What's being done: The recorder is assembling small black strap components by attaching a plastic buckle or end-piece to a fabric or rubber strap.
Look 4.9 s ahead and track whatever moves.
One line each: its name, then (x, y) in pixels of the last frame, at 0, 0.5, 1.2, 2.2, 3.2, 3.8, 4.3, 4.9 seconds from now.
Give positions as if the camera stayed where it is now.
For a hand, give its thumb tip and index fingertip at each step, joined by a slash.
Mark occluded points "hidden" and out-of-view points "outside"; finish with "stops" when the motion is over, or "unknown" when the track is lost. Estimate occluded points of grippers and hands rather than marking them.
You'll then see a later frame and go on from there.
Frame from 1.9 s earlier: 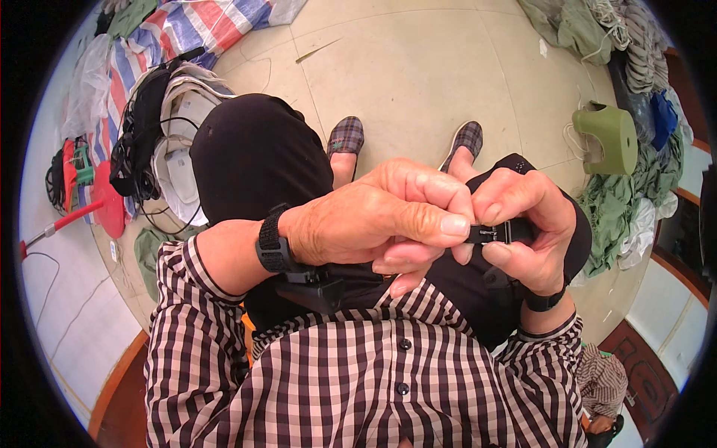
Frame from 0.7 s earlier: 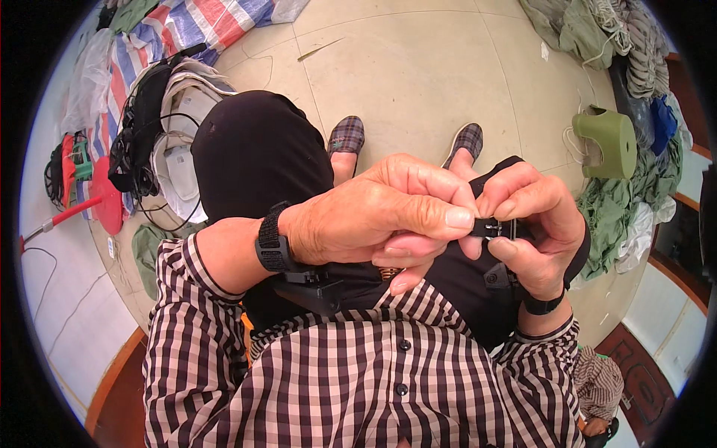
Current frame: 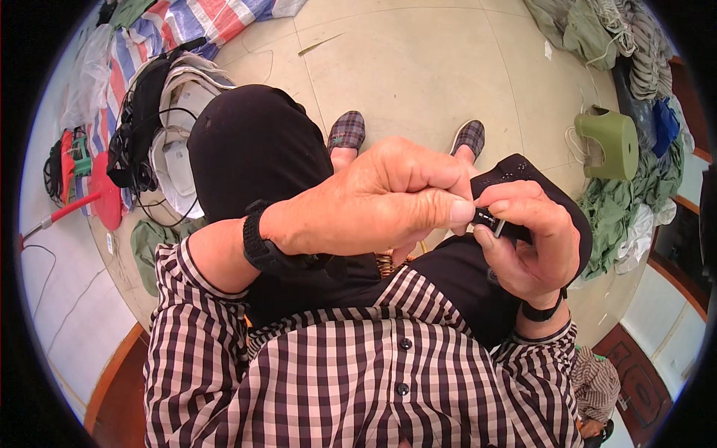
black strap with metal buckle: (494, 224) (494, 231) (505, 241) (487, 229) (474, 222) (470, 209) (466, 210) (459, 189)
left hand: (475, 208)/(458, 231) (475, 213)/(457, 234) (473, 219)/(462, 256) (466, 222)/(458, 242) (462, 213)/(455, 233) (459, 208)/(446, 213) (463, 205)/(449, 227) (462, 180)/(445, 206)
right hand: (475, 228)/(497, 204) (478, 233)/(497, 215) (487, 256)/(504, 223) (475, 245)/(491, 212) (473, 236)/(480, 210) (477, 214)/(480, 202) (468, 212)/(473, 202) (468, 188)/(477, 177)

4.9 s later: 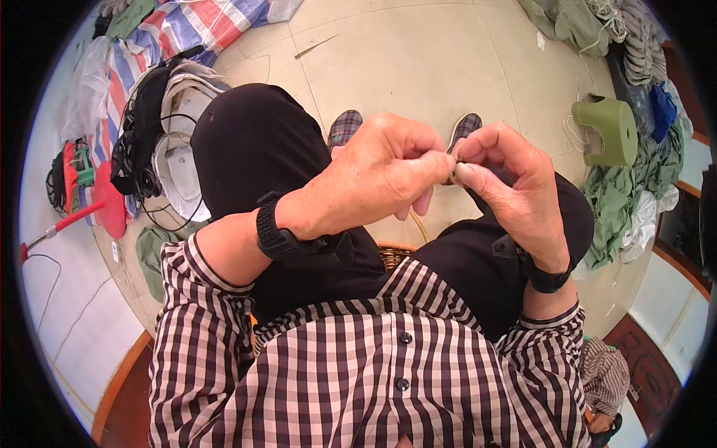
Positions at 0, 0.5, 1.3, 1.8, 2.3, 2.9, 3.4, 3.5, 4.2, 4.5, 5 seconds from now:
black strap with metal buckle: (455, 174) (449, 139) (475, 142) (461, 121) (461, 127) (462, 139) (455, 124) (455, 122) (461, 124) (461, 128) (465, 142)
left hand: (456, 164)/(441, 190) (441, 125)/(435, 152) (452, 139)/(453, 156) (454, 128)/(461, 139) (444, 137)/(456, 141) (453, 146)/(464, 153) (446, 134)/(461, 135) (443, 134)/(458, 129) (447, 137)/(461, 136) (447, 138)/(457, 140) (451, 154)/(464, 159)
right hand: (464, 172)/(472, 162) (457, 157)/(463, 141) (486, 124)/(487, 125) (468, 127)/(468, 128) (467, 133)/(464, 118) (476, 126)/(470, 128) (504, 110)/(476, 108) (499, 115)/(459, 123) (478, 128)/(463, 122) (494, 115)/(474, 123) (489, 116)/(478, 140)

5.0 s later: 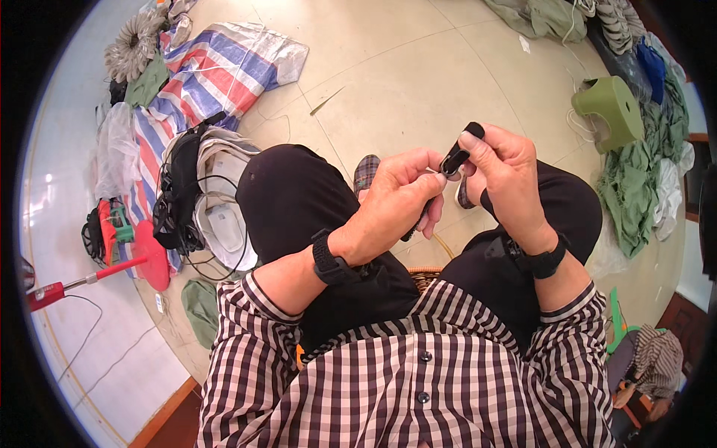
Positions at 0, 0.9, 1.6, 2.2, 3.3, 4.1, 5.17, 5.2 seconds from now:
black strap with metal buckle: (451, 164) (441, 159) (448, 166) (446, 173) (452, 164) (448, 163) (436, 157) (436, 156)
left hand: (443, 177)/(456, 178) (434, 172)/(440, 169) (443, 172)/(451, 182) (451, 180)/(449, 186) (445, 173)/(452, 187) (447, 174)/(457, 168) (438, 167)/(447, 171) (437, 166)/(446, 170)
right hand: (465, 136)/(462, 159) (443, 166)/(448, 161) (455, 145)/(450, 154) (450, 173)/(454, 161) (466, 137)/(452, 153) (462, 133)/(451, 138) (443, 156)/(443, 156) (444, 154)/(443, 154)

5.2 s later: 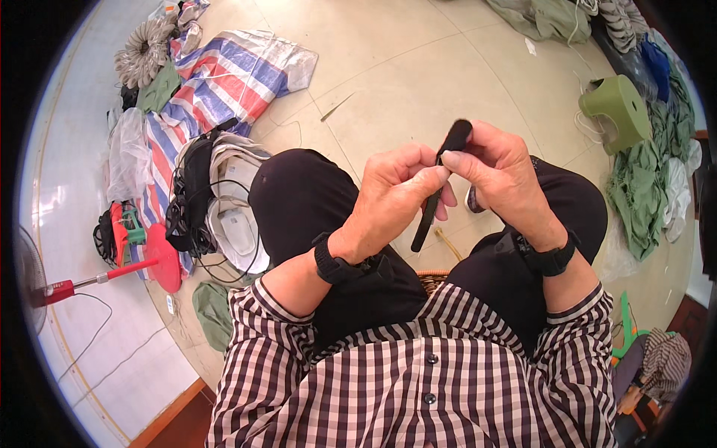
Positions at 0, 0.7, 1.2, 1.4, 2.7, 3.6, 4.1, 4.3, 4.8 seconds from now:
black strap with metal buckle: (441, 159) (443, 152) (451, 155) (450, 151) (445, 149) (442, 153) (442, 156) (445, 157) (457, 171)
left hand: (443, 169)/(452, 173) (442, 161)/(453, 164) (444, 163)/(460, 165) (447, 164)/(457, 163) (435, 155)/(442, 154) (435, 159)/(440, 159) (434, 165)/(438, 163) (436, 170)/(440, 168) (438, 181)/(446, 175)
right hand: (449, 158)/(448, 157) (460, 136)/(453, 137) (467, 130)/(459, 136) (464, 129)/(457, 134) (458, 154)/(450, 158) (458, 149)/(450, 155) (449, 151)/(441, 145) (449, 162)/(446, 146) (464, 150)/(465, 156)

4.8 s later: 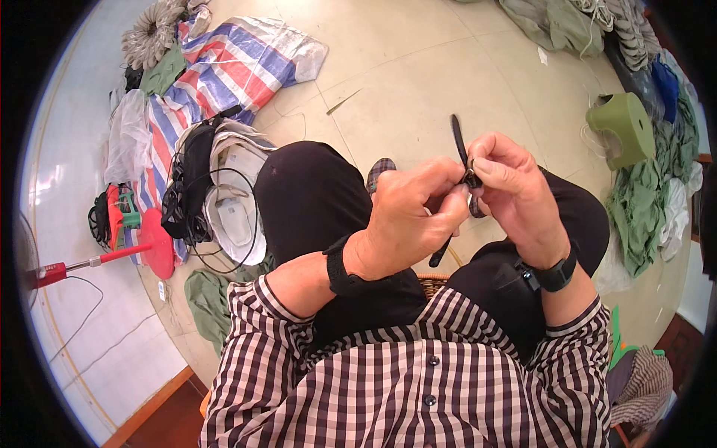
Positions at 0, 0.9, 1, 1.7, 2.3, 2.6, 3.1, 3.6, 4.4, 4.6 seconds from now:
black strap with metal buckle: (470, 177) (460, 155) (462, 156) (446, 159) (461, 153) (460, 171) (482, 178) (614, 224) (488, 314) (500, 306)
left hand: (450, 186)/(458, 180) (449, 163)/(461, 150) (451, 164)/(463, 154) (447, 169)/(453, 180) (449, 166)/(455, 166) (453, 176)/(455, 181) (473, 185)/(474, 185) (462, 245)/(473, 242) (469, 186)/(465, 193) (468, 188)/(463, 194)
right hand: (481, 157)/(480, 163) (479, 134)/(468, 145) (480, 134)/(469, 141) (454, 152)/(460, 157) (472, 146)/(473, 149) (471, 173)/(470, 167) (497, 178)/(496, 176) (622, 258)/(615, 265) (488, 326)/(485, 326) (499, 317)/(496, 317)

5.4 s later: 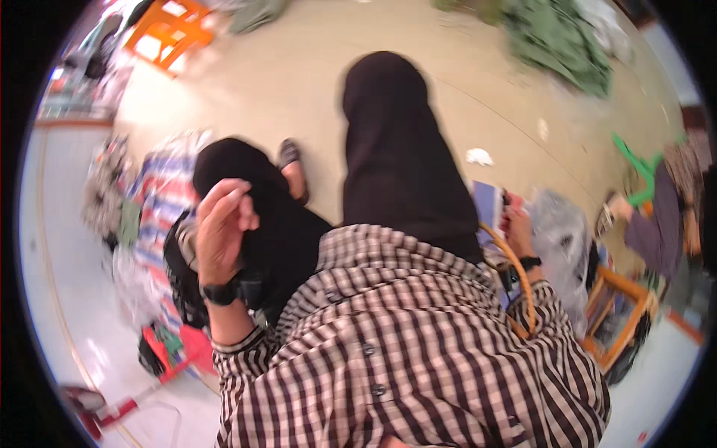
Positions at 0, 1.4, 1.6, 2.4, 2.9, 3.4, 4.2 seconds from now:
short black strap piece: hidden hidden hidden (280, 272) (242, 260) (242, 243) (259, 211)
left hand: (235, 190)/(247, 185) (293, 272)/(289, 270) (295, 267)/(288, 265) (283, 274)/(281, 273) (246, 265)/(248, 263) (249, 243)/(250, 244) (265, 217)/(261, 216)
right hand: (507, 207)/(505, 208) (311, 142)/(315, 144) (308, 147)/(312, 150) (300, 161)/(306, 166) (296, 165)/(301, 170) (300, 170)/(307, 174) (306, 175)/(316, 177)

